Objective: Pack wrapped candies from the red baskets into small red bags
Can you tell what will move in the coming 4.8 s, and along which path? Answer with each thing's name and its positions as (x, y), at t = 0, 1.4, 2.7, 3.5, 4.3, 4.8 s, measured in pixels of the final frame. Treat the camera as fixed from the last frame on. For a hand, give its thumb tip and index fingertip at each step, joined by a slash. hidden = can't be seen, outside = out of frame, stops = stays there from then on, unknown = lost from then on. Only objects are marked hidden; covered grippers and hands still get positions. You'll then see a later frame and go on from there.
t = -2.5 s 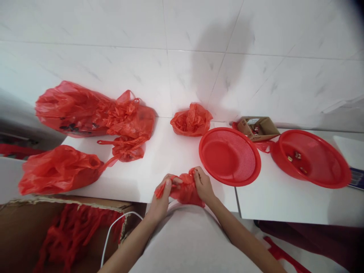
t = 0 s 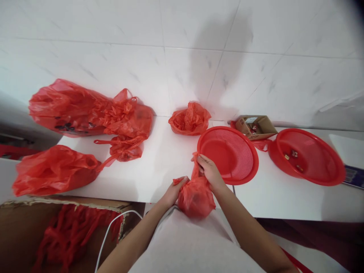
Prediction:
small red plastic bag: (196, 197) (181, 183) (122, 159) stops
left hand: (187, 177)/(188, 186) (178, 189)/(182, 180) unknown
right hand: (197, 155)/(193, 162) (185, 171)/(185, 182) (219, 133)/(218, 135) (239, 135)/(238, 135) (200, 128)/(198, 125) (196, 127)/(193, 120)

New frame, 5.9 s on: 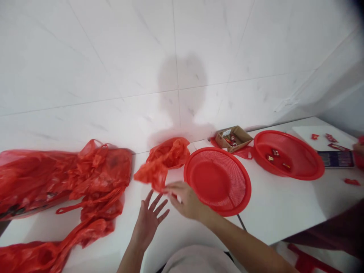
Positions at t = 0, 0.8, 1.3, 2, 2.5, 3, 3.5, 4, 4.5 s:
small red plastic bag: (155, 171) (178, 220) (211, 215) (178, 240) (174, 232) (170, 218) (180, 217) (178, 205) (173, 200)
red plastic basket: (217, 181) (217, 181) (238, 175) (287, 190) stops
red plastic basket: (288, 155) (288, 159) (294, 162) (206, 186) (233, 188) stops
red wrapped candy: hidden hidden hidden hidden hidden hidden hidden (230, 177) (187, 197)
left hand: (147, 198)/(155, 191) (178, 199)/(177, 195) (214, 192)/(212, 185) (174, 237)/(171, 222) (170, 226)/(168, 222) (133, 245)/(138, 230) (155, 234)/(158, 233) (156, 223)/(154, 221) (157, 223)/(157, 222)
right hand: (171, 196)/(163, 189) (269, 173)/(270, 168) (281, 187)/(279, 179) (215, 225)/(206, 220) (185, 234)/(182, 222) (206, 208)/(198, 197) (229, 183)/(234, 173) (225, 181)/(225, 179) (187, 202)/(186, 194)

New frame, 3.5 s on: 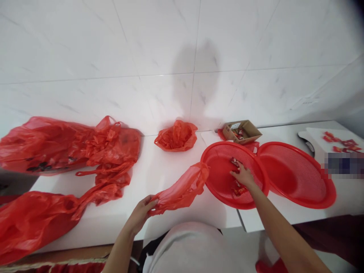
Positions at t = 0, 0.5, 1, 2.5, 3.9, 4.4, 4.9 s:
small red plastic bag: (182, 190) (180, 182) (176, 176) (171, 182) (168, 183) (169, 185) (171, 186)
red wrapped candy: hidden (232, 166) (190, 175) (175, 175) hidden hidden hidden
dark red and white wrapped candy: (235, 162) (235, 162) (235, 162) (235, 162) (162, 183) hidden hidden
left hand: (159, 200)/(161, 200) (160, 192)/(158, 192) (161, 192)/(161, 192) (153, 197)/(146, 197) (148, 186)/(154, 192) (149, 188)/(151, 195) (152, 188)/(154, 190)
right hand: (231, 171)/(236, 163) (226, 168)/(227, 167) (190, 177)/(190, 172) (221, 171)/(217, 167) (174, 187)/(166, 185) (210, 167)/(208, 162) (222, 187)/(222, 188)

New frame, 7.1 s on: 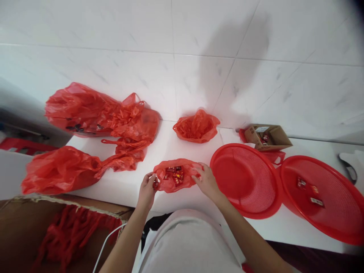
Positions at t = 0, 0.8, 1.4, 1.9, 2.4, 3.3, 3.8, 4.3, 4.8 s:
small red plastic bag: (176, 175) (169, 185) (175, 181) (181, 184) (178, 210) (176, 201) (179, 191) (184, 184) (174, 190)
left hand: (157, 174)/(155, 174) (140, 172)/(139, 178) (146, 176)/(144, 180) (157, 181)/(159, 170) (181, 196)/(182, 205) (171, 200)/(177, 200) (176, 188)/(184, 185) (154, 177)/(155, 189) (161, 182)/(172, 176)
right hand: (194, 175)/(192, 169) (205, 168)/(203, 168) (229, 169)/(229, 167) (208, 176)/(209, 170) (183, 197)/(175, 189) (183, 185)/(176, 182) (193, 186)/(188, 191) (218, 173)/(214, 176) (188, 193)/(183, 184)

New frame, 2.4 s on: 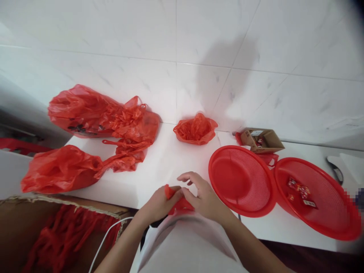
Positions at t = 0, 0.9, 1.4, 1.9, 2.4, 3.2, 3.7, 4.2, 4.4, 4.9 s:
small red plastic bag: (181, 203) (178, 197) (181, 187) (185, 181) (176, 186) (184, 196) (188, 180) (199, 184) (200, 199) (183, 207)
left hand: (183, 191)/(184, 200) (173, 196)/(179, 196) (178, 184)/(185, 182) (157, 174)/(158, 186) (165, 177)/(174, 173) (171, 177)/(177, 176) (157, 171)/(165, 171) (170, 181)/(168, 172) (193, 199)/(194, 188) (180, 194)/(182, 194)
right hand: (185, 191)/(178, 184) (185, 182)/(178, 179) (194, 183)/(190, 187) (217, 171)/(213, 175) (189, 190)/(184, 182) (202, 188)/(206, 185) (205, 171)/(216, 182) (208, 174)/(223, 181) (197, 179)/(211, 184) (183, 191)/(188, 186)

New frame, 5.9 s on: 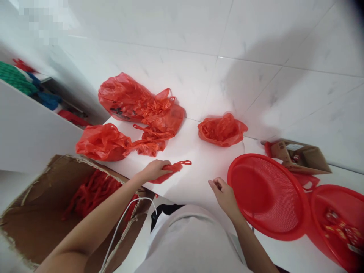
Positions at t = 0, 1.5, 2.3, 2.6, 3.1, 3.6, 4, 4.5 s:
small red plastic bag: (165, 173) (145, 153) stops
small red plastic bag: hidden hidden (231, 119) (230, 125) (223, 185) (215, 178) (223, 182) (210, 173)
left hand: (173, 171)/(170, 171) (189, 185)/(191, 179) (190, 180)/(191, 176) (199, 165)/(200, 161) (225, 189)/(225, 178) (193, 165)/(191, 171) (209, 198)/(215, 178) (207, 172)/(208, 173)
right hand: (210, 181)/(215, 190) (263, 184)/(261, 191) (228, 125)/(231, 120) (237, 129)/(234, 125) (226, 179)/(224, 170) (256, 170)/(251, 168) (252, 167)/(248, 168) (221, 178)/(222, 171)

